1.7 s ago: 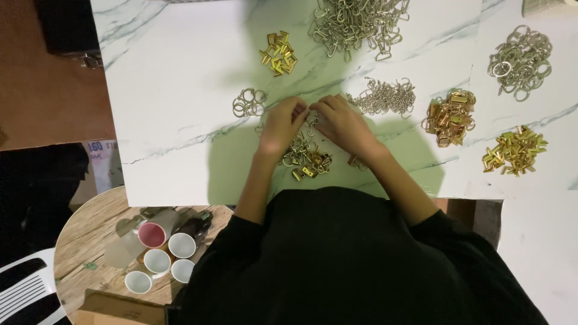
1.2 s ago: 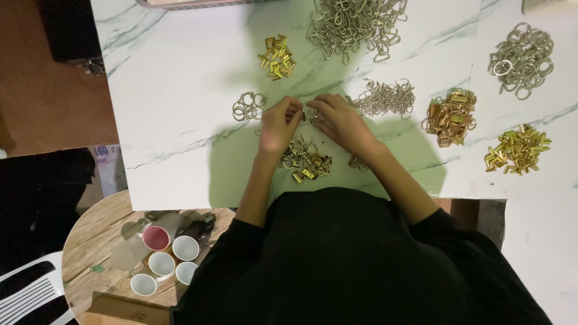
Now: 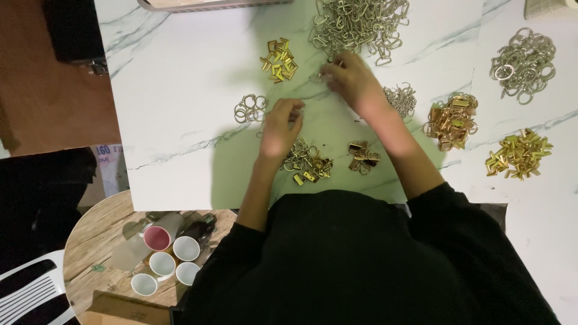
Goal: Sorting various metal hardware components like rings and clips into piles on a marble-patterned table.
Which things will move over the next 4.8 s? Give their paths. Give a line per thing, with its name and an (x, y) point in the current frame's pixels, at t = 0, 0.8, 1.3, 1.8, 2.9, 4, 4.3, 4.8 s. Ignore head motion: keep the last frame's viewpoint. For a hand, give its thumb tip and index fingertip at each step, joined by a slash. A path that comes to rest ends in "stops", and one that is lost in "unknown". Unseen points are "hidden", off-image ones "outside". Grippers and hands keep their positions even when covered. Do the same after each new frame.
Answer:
left hand: (300, 116)/(301, 105) (285, 125)/(286, 112) (279, 151)/(276, 138) (287, 150)/(282, 140) (288, 148)/(284, 141) (289, 123)/(288, 115) (286, 119)/(285, 112) (242, 122)/(241, 117)
right hand: (330, 85)/(325, 69) (313, 131)/(305, 120) (295, 151)/(288, 141) (307, 143)/(307, 136) (301, 145)/(301, 137) (314, 120)/(306, 113) (324, 79)/(314, 70) (284, 143)/(280, 136)

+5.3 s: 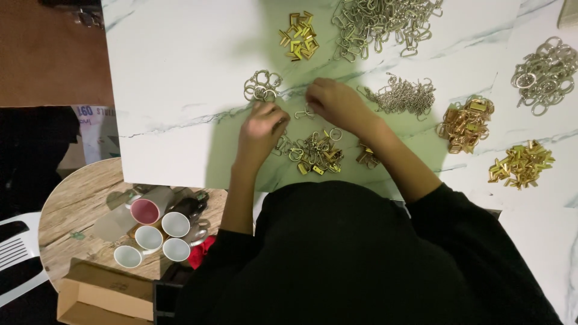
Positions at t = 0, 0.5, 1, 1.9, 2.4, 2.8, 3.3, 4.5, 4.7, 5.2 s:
silver swivel clasp: hidden hidden hidden hidden (328, 99) (328, 99) (342, 100) hidden hidden hidden
left hand: (287, 123)/(285, 118) (271, 115)/(271, 110) (295, 124)/(295, 111) (297, 122)/(293, 117) (301, 98)/(298, 97) (314, 76)/(313, 64) (342, 111)/(349, 90) (318, 152)/(320, 128) (320, 146)/(324, 124) (332, 123)/(331, 116)
right hand: (311, 106)/(313, 100) (287, 96)/(282, 83) (320, 105)/(319, 100) (309, 100)/(305, 95) (374, 69)/(375, 65) (400, 87)/(406, 80) (388, 106)/(386, 92) (328, 157)/(321, 133) (332, 149)/(327, 129) (341, 135)/(344, 125)

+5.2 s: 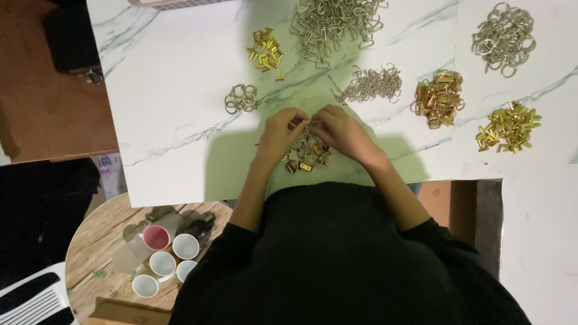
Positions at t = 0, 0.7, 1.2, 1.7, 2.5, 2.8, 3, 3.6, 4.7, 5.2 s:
pile of silver swivel clasps: (337, 26) (337, 26) (337, 26) (338, 7) outside (346, 8) stops
pile of small silver chains: (372, 84) (372, 84) (372, 84) (372, 84) (372, 84) (372, 84) (372, 84) (390, 87) (384, 80) (372, 82)
left hand: (306, 123)/(304, 116) (301, 100)/(301, 98) (313, 41)/(311, 24) (322, 72)/(298, 22) (323, 54)/(314, 20) (324, 67)/(315, 37) (328, 73)/(320, 46) (363, 112)/(370, 73) (335, 110)/(343, 89) (306, 130)/(306, 121)
right hand: (315, 131)/(315, 122) (321, 101)/(320, 94) (341, 33)/(347, 17) (329, 64)/(348, 20) (354, 43)/(363, 25) (346, 60)/(345, 56) (344, 69)/(345, 64) (400, 101)/(410, 76) (361, 100)/(353, 85) (317, 129)/(320, 123)

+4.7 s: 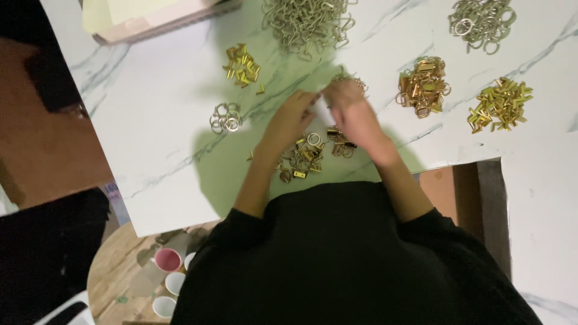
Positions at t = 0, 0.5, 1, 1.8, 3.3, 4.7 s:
pile of small gold clips: (241, 65) (241, 65) (241, 65) (241, 65) (244, 62) (263, 102)
left hand: (314, 117)/(318, 96) (289, 140)/(287, 132) (288, 131)/(284, 126) (286, 126)/(281, 123) (261, 96)/(238, 49) (254, 133)/(252, 118)
right hand: (337, 105)/(326, 92) (299, 138)/(300, 132) (300, 125)/(297, 119) (294, 128)/(288, 119) (262, 83)/(245, 46) (290, 107)/(271, 96)

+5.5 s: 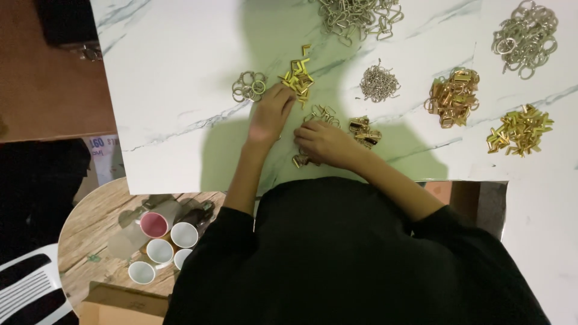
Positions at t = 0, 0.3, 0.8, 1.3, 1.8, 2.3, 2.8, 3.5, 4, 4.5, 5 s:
left hand: (293, 100)/(292, 96) (291, 118)/(291, 110) (317, 120)/(321, 108) (331, 116)/(333, 101) (321, 111)/(330, 101) (313, 134)/(317, 130) (327, 119)/(325, 114) (315, 135)/(314, 130) (324, 123)/(321, 119) (321, 131)/(322, 121) (320, 124)/(322, 117)
right hand: (309, 152)/(298, 140) (329, 118)/(322, 107) (342, 118)/(344, 112) (350, 117)/(344, 105) (344, 115)/(341, 106) (332, 81)/(329, 72) (342, 134)/(344, 131) (338, 114)/(334, 108) (337, 130)/(338, 124) (332, 128)/(334, 119) (338, 121)/(341, 119)

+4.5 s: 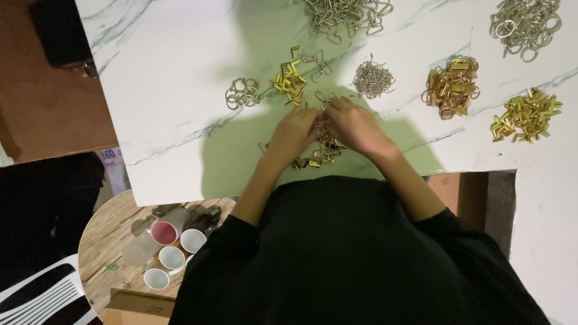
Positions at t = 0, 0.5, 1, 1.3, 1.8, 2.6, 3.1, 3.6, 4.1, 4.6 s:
silver key ring: hidden (308, 123) (304, 117) (284, 113) (252, 107) (252, 107) (252, 107) (252, 107) hidden hidden
left hand: (316, 130)/(316, 119) (313, 123)/(314, 116) (302, 116)/(301, 107) (253, 104)/(252, 97) (257, 151)/(254, 137) (305, 110)/(306, 104) (298, 100)/(298, 89) (314, 89)/(308, 41) (309, 58)/(309, 33) (315, 41)/(304, 9)
right hand: (326, 126)/(327, 117) (332, 119)/(335, 116) (329, 96)/(331, 88) (290, 119)/(286, 112) (269, 147)/(262, 137) (327, 99)/(330, 87) (321, 91)/(321, 67) (327, 100)/(328, 65) (320, 51)/(323, 36) (331, 29)/(331, 11)

